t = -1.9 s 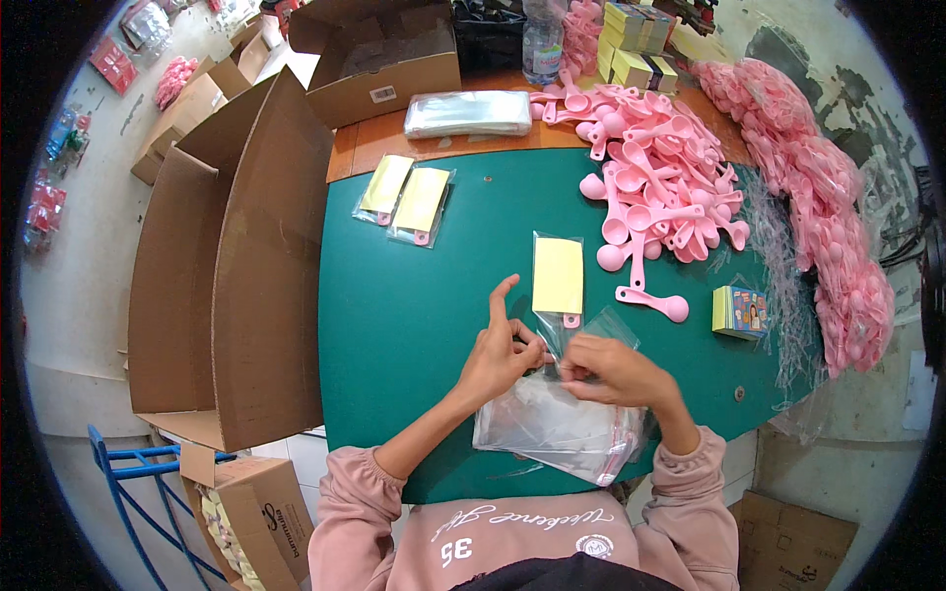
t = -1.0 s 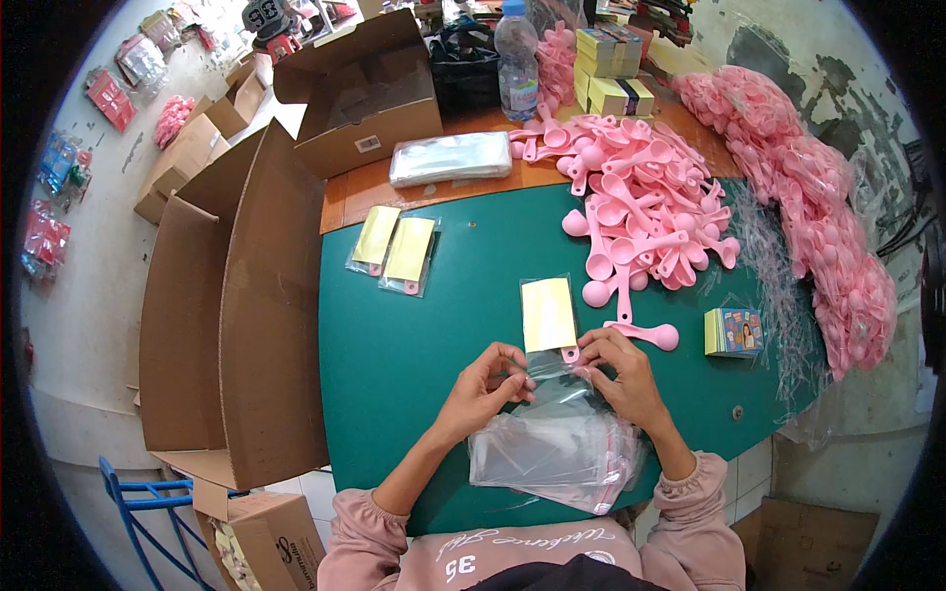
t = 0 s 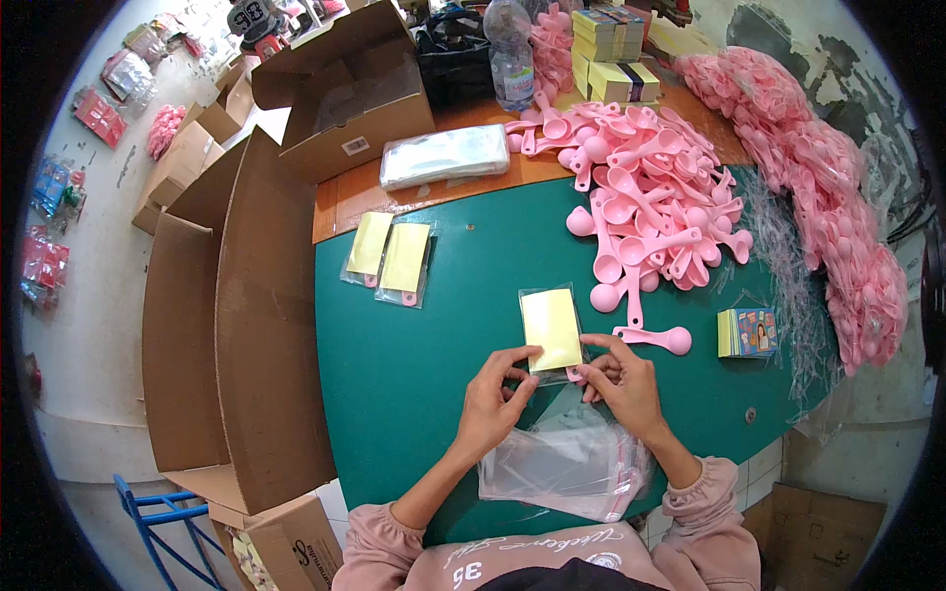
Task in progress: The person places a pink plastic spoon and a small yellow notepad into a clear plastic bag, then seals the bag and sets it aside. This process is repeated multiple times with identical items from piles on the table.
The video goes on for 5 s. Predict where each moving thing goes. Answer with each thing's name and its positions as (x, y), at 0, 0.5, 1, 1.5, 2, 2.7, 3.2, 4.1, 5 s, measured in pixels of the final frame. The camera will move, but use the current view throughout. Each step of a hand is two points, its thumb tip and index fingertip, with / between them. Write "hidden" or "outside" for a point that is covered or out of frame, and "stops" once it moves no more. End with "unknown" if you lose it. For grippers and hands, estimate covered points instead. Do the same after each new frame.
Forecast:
clear packet with yellow notepad and pink spoon: (551, 334) (445, 274) stops
pink plastic spoon: (653, 337) (639, 330) (643, 342) (640, 344) (640, 353) (586, 391) (554, 386) (559, 401) (569, 412)
small yellow notepad with blue cover: (755, 329) (755, 329) (755, 329) (755, 329) (755, 329) (755, 329) (754, 326) (646, 351) (599, 388)
clear plastic bag: hidden (586, 388) (577, 383) (586, 384) (586, 387) (584, 378) (571, 367) (575, 387) (585, 396)
left hand: (531, 379)/(530, 354) (572, 383)/(571, 346) (580, 369)/(581, 358) (588, 379)/(584, 367) (590, 381)/(589, 367) (586, 361)/(596, 372) (567, 336)/(585, 350) (579, 362)/(588, 374) (589, 388)/(592, 340)
right hand: (582, 368)/(583, 347) (637, 340)/(635, 319) (677, 321)/(683, 301) (678, 333)/(689, 311) (680, 337)/(694, 315) (643, 365)/(633, 342) (765, 315)/(781, 308) (644, 344)/(654, 336) (601, 397)/(600, 376)

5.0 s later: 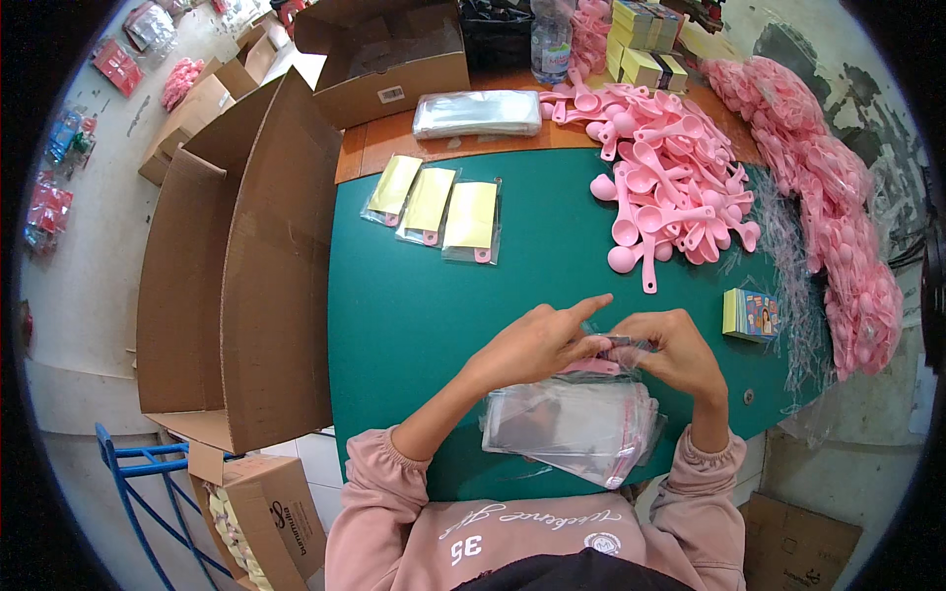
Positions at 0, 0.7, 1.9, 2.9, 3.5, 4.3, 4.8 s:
pink plastic spoon: (584, 363) (607, 320) hidden (574, 288) (583, 303) (575, 304) (536, 276)
small yellow notepad with blue cover: (613, 344) (600, 290) (566, 252) (568, 258) (573, 275) (563, 276) (525, 249)
clear plastic bag: (599, 352) (612, 305) (565, 269) (566, 282) (572, 290) (563, 284) (529, 258)
left hand: (605, 341)/(610, 297) (587, 293)/(589, 275) (543, 332)/(537, 278) (543, 314)/(533, 279) (545, 329)/(552, 311) (544, 317)/(536, 314) (508, 293)/(507, 261)
right hand: (615, 353)/(615, 334) (633, 318)/(633, 299) (557, 335)/(558, 318) (780, 265)/(781, 259) (594, 335)/(598, 321) (598, 319)/(600, 312) (624, 302)/(635, 268)

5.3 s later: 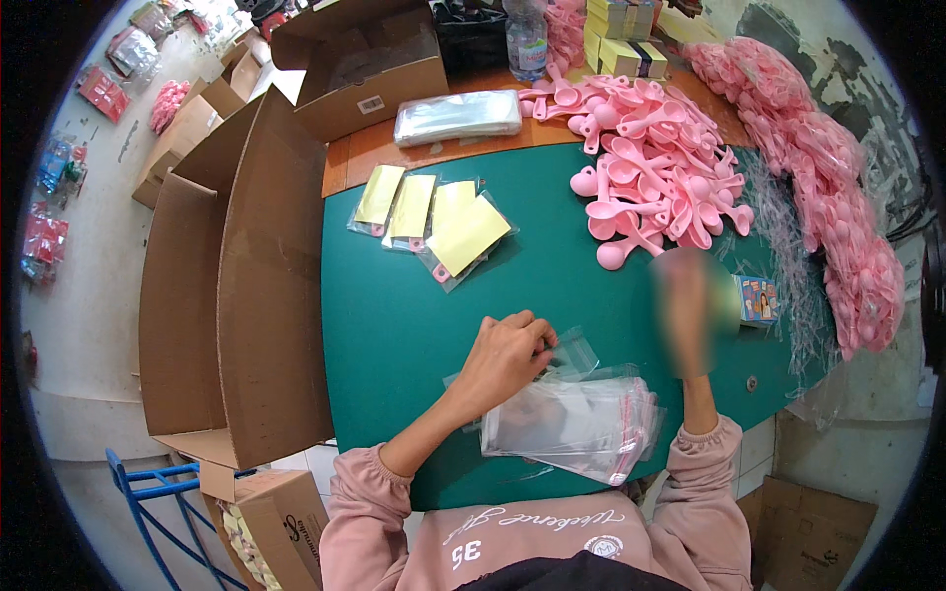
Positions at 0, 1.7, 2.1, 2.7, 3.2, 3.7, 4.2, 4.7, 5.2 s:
pink plastic spoon: hidden (523, 378) (514, 369) (521, 377) (503, 404) (518, 393) (520, 396) (550, 358) (541, 348)
small yellow notepad with blue cover: (757, 298) (757, 298) (755, 298) (623, 324) (575, 387) (575, 363) (560, 368) (556, 340) (551, 325)
clear plastic bag: (540, 366) (549, 350) (542, 341) (544, 359) (536, 399) (543, 381) (545, 381) (564, 346) (563, 332)
left hand: (546, 360)/(546, 333) (560, 317)/(576, 336) (547, 302)/(568, 322) (563, 319)/(580, 340) (579, 367)/(587, 356) (574, 353)/(586, 327) (575, 353)/(579, 309) (536, 352)/(541, 320) (530, 341)/(530, 326)
right hand: (667, 268)/(672, 261) (656, 326)/(634, 305) (774, 282)/(784, 278) (651, 298)/(655, 292) (595, 369)/(610, 351) (606, 349)/(608, 343) (591, 364)/(585, 349) (605, 332)/(601, 319) (635, 292)/(613, 288)

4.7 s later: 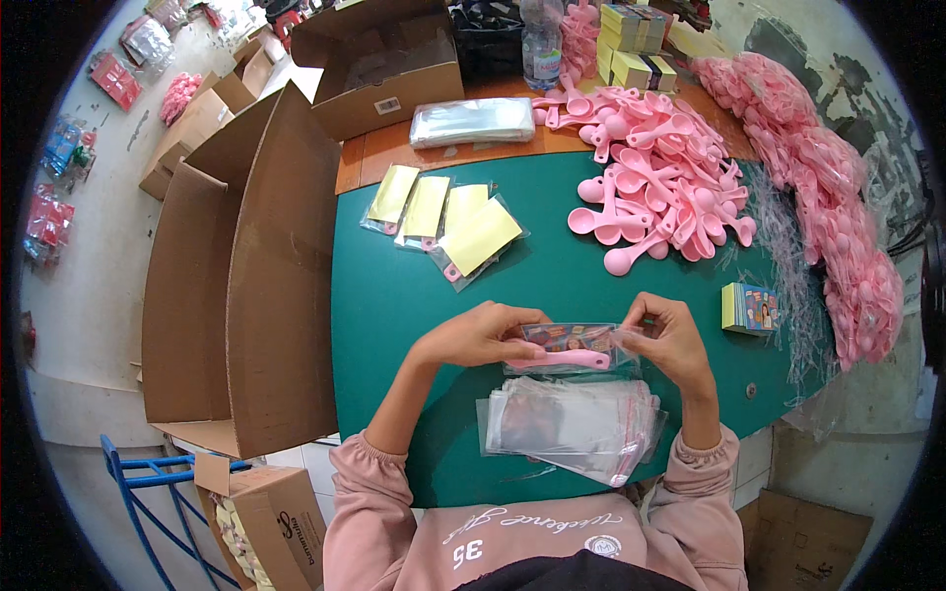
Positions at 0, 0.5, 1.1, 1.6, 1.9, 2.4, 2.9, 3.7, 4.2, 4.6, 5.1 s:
pink plastic spoon: (557, 359) (548, 349) (544, 340) (551, 364) (587, 350) hidden hidden (563, 301) (569, 310) (567, 312) (523, 294)
small yellow notepad with blue cover: (565, 341) (559, 327) (554, 315) (564, 343) (589, 332) (543, 262) (544, 271) (548, 273) (547, 284) (547, 284) (509, 264)
clear plastic bag: (572, 347) (571, 334) (567, 322) (570, 350) (600, 339) (544, 283) (542, 287) (548, 289) (549, 292) (549, 293) (510, 272)
left hand: (545, 352)/(550, 322) (539, 341)/(539, 327) (531, 331)/(533, 318) (543, 357)/(542, 339) (547, 353)/(560, 316) (523, 323)/(513, 290) (525, 336)/(516, 292) (536, 336)/(557, 339) (542, 342)/(538, 336) (537, 327)/(528, 320) (506, 313)/(501, 274)
right hand: (613, 335)/(609, 323) (643, 297)/(622, 292) (652, 303)/(641, 306) (612, 356)/(602, 334) (614, 341)/(624, 332) (563, 354)/(557, 325) (538, 359)/(541, 346) (578, 357)/(580, 316) (579, 325)/(587, 324) (578, 317)/(587, 317) (599, 305)/(596, 280)

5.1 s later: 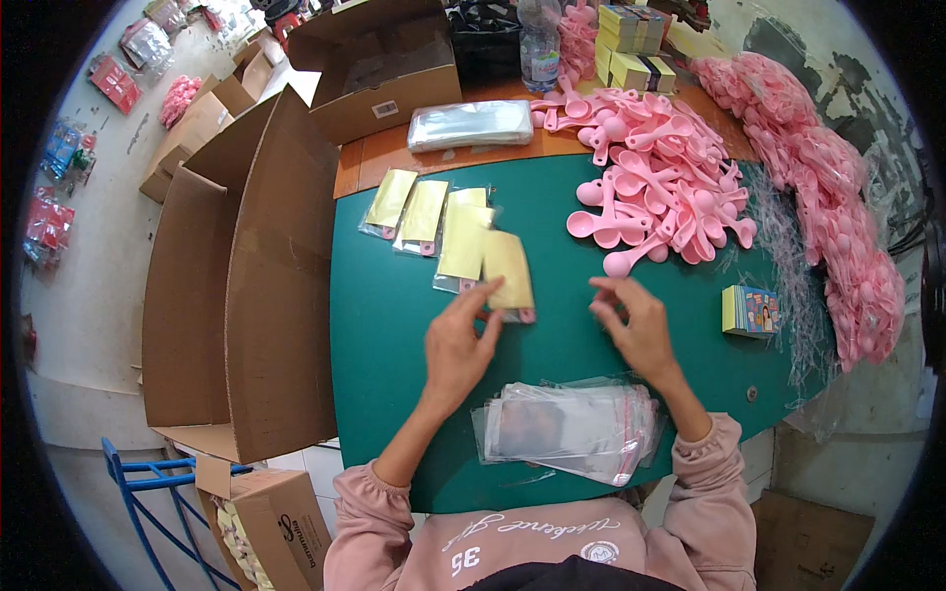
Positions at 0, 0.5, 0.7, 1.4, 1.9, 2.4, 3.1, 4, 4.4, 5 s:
clear packet with yellow notepad and pink spoon: (464, 213) (407, 192) stops
clear packet with yellow notepad and pink spoon: (423, 216) (383, 190) stops
clear packet with yellow notepad and pink spoon: (389, 202) (354, 188) stops
small yellow notepad with blue cover: (464, 245) (434, 172) stops
clear plastic bag: (463, 253) (434, 178) stops
pink plastic spoon: (522, 300) (461, 226) stops
small yellow notepad with blue cover: (507, 270) (449, 201) stops
clear plastic bag: (508, 278) (449, 207) stops
pink plastic spoon: (636, 253) (641, 254) (640, 247) (641, 335) (636, 329) (610, 343) (533, 355) (534, 368) (552, 377) (572, 344)
small yellow notepad with blue cover: (758, 310) (758, 310) (758, 310) (758, 310) (758, 310) (758, 310) (761, 310) (632, 342) (590, 354) (586, 322)
clear plastic bag: hidden hidden hidden (571, 386) (573, 375) (575, 363) (567, 325) (556, 361) (575, 365) (593, 331)
left hand: (505, 318)/(500, 280) (447, 240)/(438, 212) (566, 359)/(563, 331) (575, 359)/(572, 340) (581, 361)/(576, 335) (583, 335)/(589, 331) (559, 290)/(574, 310) (581, 321)/(579, 334) (590, 339)/(593, 305) (540, 333)/(556, 286)
right hand: (599, 310)/(595, 285) (647, 262)/(643, 246) (647, 257)/(645, 245) (656, 329)/(668, 309) (654, 320)/(686, 292) (624, 326)/(646, 296) (773, 299)/(779, 291) (662, 321)/(666, 315) (594, 355)/(607, 338) (618, 330)/(625, 326)

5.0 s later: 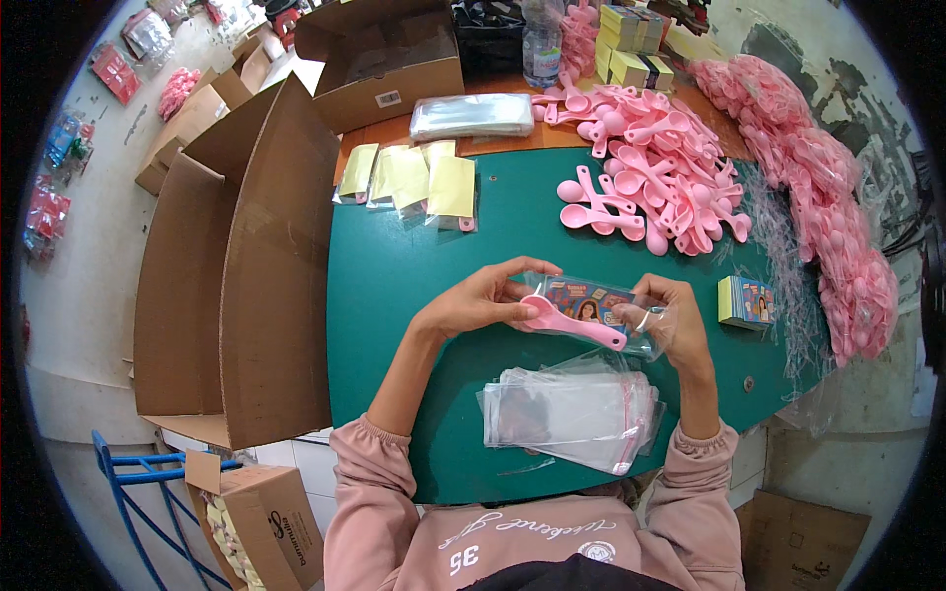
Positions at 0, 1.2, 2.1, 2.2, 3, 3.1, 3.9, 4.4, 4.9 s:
pink plastic spoon: (572, 324) hidden (541, 266) (544, 268) (543, 271) (544, 272) (545, 257) (548, 265) (542, 278)
small yellow notepad with blue cover: (584, 306) (523, 240) (524, 238) (525, 241) (525, 247) (528, 245) stops
clear plastic bag: (591, 315) (528, 256) (529, 258) (530, 262) (531, 264) (535, 262) (534, 256) (534, 254) (527, 260)
left hand: (539, 315)/(554, 270) (520, 302)/(512, 265) (522, 305)/(525, 281) (522, 305)/(526, 282) (525, 308)/(529, 290) (531, 302)/(537, 289) (516, 303)/(518, 286) (512, 303)/(507, 294) (510, 308)/(504, 306)
right hand: (616, 314)/(623, 310) (539, 322)/(539, 311) (639, 285)/(642, 271) (597, 310)/(599, 293) (664, 265)/(666, 256) (728, 215)/(729, 211) (560, 290)/(562, 279) (558, 294)/(561, 286) (555, 291)/(558, 293)

